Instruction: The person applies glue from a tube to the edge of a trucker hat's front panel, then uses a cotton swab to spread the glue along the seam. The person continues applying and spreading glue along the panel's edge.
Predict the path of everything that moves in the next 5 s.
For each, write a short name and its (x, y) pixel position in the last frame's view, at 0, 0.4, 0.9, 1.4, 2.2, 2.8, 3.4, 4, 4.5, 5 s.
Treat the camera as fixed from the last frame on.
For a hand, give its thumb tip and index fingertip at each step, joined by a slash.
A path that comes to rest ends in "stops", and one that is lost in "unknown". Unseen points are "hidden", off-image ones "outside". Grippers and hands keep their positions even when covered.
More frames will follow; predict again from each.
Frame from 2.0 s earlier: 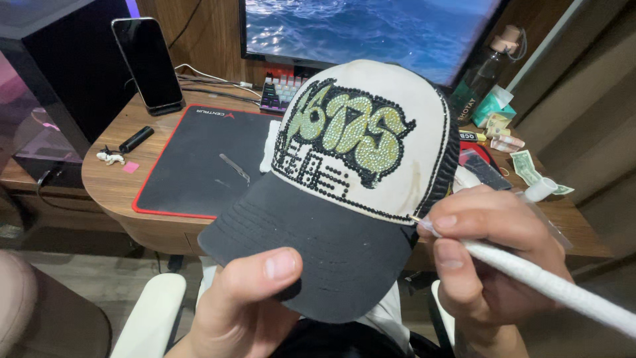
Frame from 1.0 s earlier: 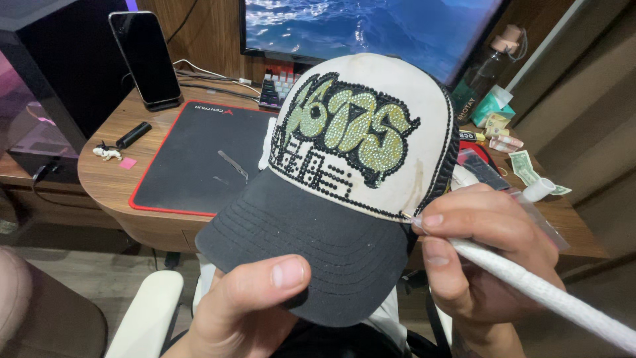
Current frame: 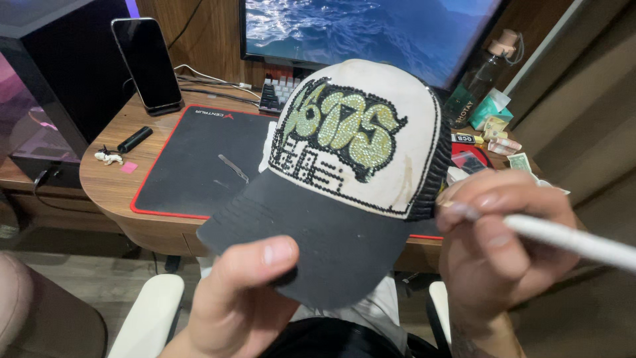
black and white rhinestone trucker hat: (333, 181) (257, 116) (249, 114) (251, 113) (312, 158) (317, 169) (317, 170) (316, 170) (316, 170) (328, 167)
white applicator pen with pink end: (566, 239) (419, 136) (352, 136) (350, 137) (515, 196) (501, 234) (501, 235) (499, 235) (500, 234) (515, 218)
left hand: (281, 249)/(302, 180) (190, 151)/(226, 94) (177, 147)/(217, 90) (179, 147)/(223, 93) (271, 201)/(296, 169) (276, 228)/(279, 154) (278, 234)/(279, 154) (279, 233)/(282, 157) (281, 231)/(282, 152) (267, 202)/(294, 165)
right hand: (486, 220)/(486, 208) (375, 138)/(373, 138) (325, 145)/(324, 151) (322, 146)/(331, 161) (438, 176)/(444, 179) (411, 195)/(424, 196) (411, 194)/(424, 197) (410, 194)/(420, 197) (409, 193)/(420, 196) (427, 185)/(437, 192)

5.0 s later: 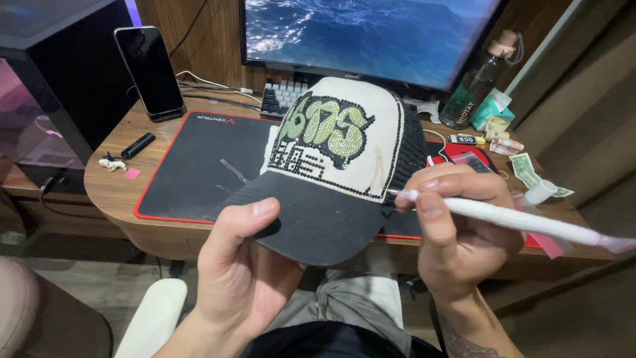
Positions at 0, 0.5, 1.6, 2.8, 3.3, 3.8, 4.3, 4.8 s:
black and white rhinestone trucker hat: (328, 171) (277, 133) (244, 120) (318, 167) (319, 173) stops
white applicator pen with pink end: (515, 220) (459, 140) (349, 140) (480, 207) (495, 228) (494, 228) stops
left hand: (268, 206)/(294, 170) (220, 153)/(245, 139) (204, 146)/(219, 125) (263, 198)/(290, 168) (269, 220)/(289, 171) (272, 223)/(283, 167) (271, 222)/(286, 168) (270, 220)/(289, 170)
right hand: (426, 188)/(436, 195) (416, 130)/(419, 130) (323, 147)/(324, 150) (405, 184)/(414, 187) (412, 195)/(423, 198) (412, 197)/(424, 198) (409, 193)/(419, 196) (411, 192)/(420, 195)

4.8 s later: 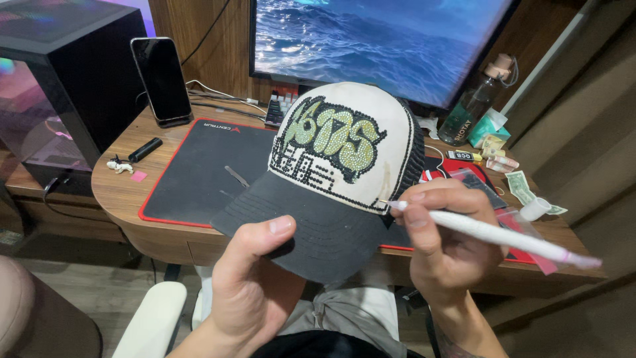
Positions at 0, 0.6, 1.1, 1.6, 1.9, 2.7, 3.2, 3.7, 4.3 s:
black and white rhinestone trucker hat: (326, 182) (326, 179) (326, 179) (325, 178) (325, 178) (319, 165) (257, 124) (259, 125) (264, 126)
white applicator pen with pink end: (494, 235) (476, 220) (476, 221) (476, 223) (475, 224) (466, 165) (358, 146) (349, 148) (346, 149)
left hand: (280, 225)/(297, 179) (279, 210)/(302, 180) (280, 211)/(303, 181) (280, 215)/(302, 184) (281, 214)/(303, 182) (281, 199)/(296, 179) (215, 159)/(218, 121) (213, 161)/(223, 139) (214, 159)/(229, 139)
right hand: (415, 203)/(423, 207) (401, 195)/(412, 197) (402, 197)/(413, 198) (401, 197)/(412, 199) (401, 197)/(412, 199) (435, 150)/(434, 159) (329, 148)/(328, 150) (325, 154)/(326, 160) (326, 154)/(333, 170)

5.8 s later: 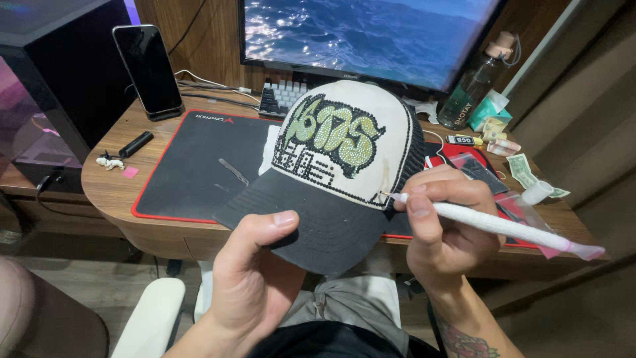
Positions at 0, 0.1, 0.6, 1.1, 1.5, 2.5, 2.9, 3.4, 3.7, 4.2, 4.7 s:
black and white rhinestone trucker hat: (326, 176) (326, 176) (326, 176) (324, 176) (342, 174) (277, 125) (241, 112) (244, 115) (245, 115) (246, 116) (265, 130)
white applicator pen with pink end: (494, 224) (494, 224) (493, 226) (490, 226) (508, 202) (486, 133) (358, 138) (350, 141) (352, 140) (351, 140) (419, 133)
left hand: (284, 219)/(301, 185) (285, 222)/(301, 185) (284, 224)/(300, 183) (283, 225)/(299, 183) (273, 201)/(305, 179) (199, 151)/(228, 129) (163, 146)/(185, 129) (177, 146)/(201, 115) (177, 145)/(203, 115) (180, 148)/(204, 114) (212, 157)/(229, 133)
right hand: (418, 192)/(427, 199) (419, 191)/(426, 198) (417, 193)/(424, 199) (412, 192)/(420, 198) (444, 181)/(450, 189) (451, 119)/(455, 126) (332, 140)/(332, 144) (325, 147)/(325, 151) (329, 146)/(329, 151) (328, 147)/(329, 149) (386, 126)/(385, 132)

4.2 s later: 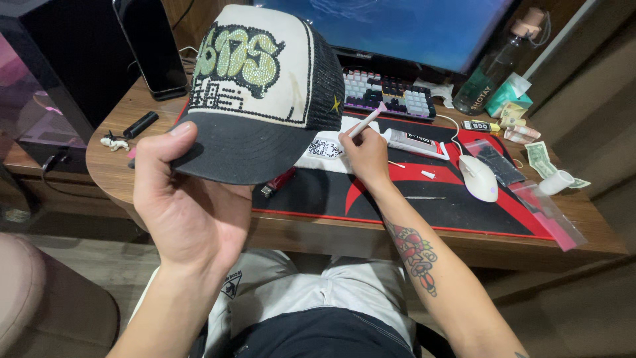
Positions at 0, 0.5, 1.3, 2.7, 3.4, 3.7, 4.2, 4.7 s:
black and white rhinestone trucker hat: (257, 96) (277, 113) (331, 157) (328, 157) (332, 147) (257, 96) (231, 84) (235, 87)
white applicator pen with pink end: (363, 124) (437, 118) (514, 188) (512, 196) (547, 163) (425, 114) (368, 123) (364, 123)
left hand: (185, 131)/(211, 93) (219, 141)/(238, 115) (282, 197)/(298, 150) (282, 202)/(291, 149) (266, 176)/(292, 154) (184, 128)/(203, 105) (153, 121)/(182, 107) (161, 124)/(179, 114)
right hand: (339, 131)/(340, 134) (402, 110)/(401, 116) (433, 164)/(441, 170) (427, 165)/(437, 173) (483, 142)/(483, 149) (384, 108)/(382, 113) (341, 126)/(341, 131) (338, 131)/(338, 135)

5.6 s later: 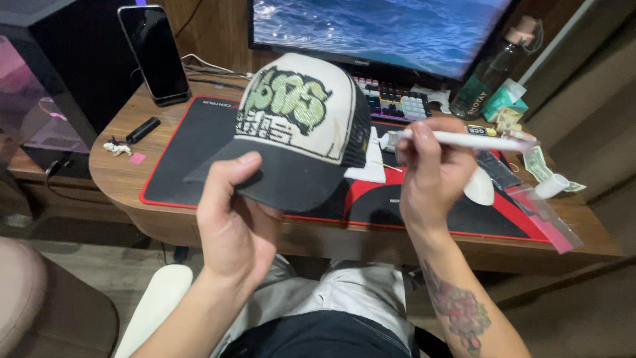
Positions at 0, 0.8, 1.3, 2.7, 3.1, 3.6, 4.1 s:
black and white rhinestone trucker hat: (293, 134) (327, 167) (325, 166) (318, 144) (299, 130) (263, 111) (264, 112)
white applicator pen with pink end: (465, 140) (501, 216) (498, 215) (493, 143) (446, 136) (361, 121) (357, 122)
left hand: (248, 158)/(255, 144) (277, 202)/(297, 173) (277, 205)/(292, 170) (260, 170)/(281, 152) (258, 168)/(270, 138) (216, 147)/(225, 119) (216, 145)/(228, 121)
right hand: (420, 126)/(422, 134) (423, 180)/(429, 186) (418, 179)/(424, 185) (446, 115)/(451, 113) (408, 124)/(412, 116) (333, 125)/(336, 129) (333, 131)/(336, 135)

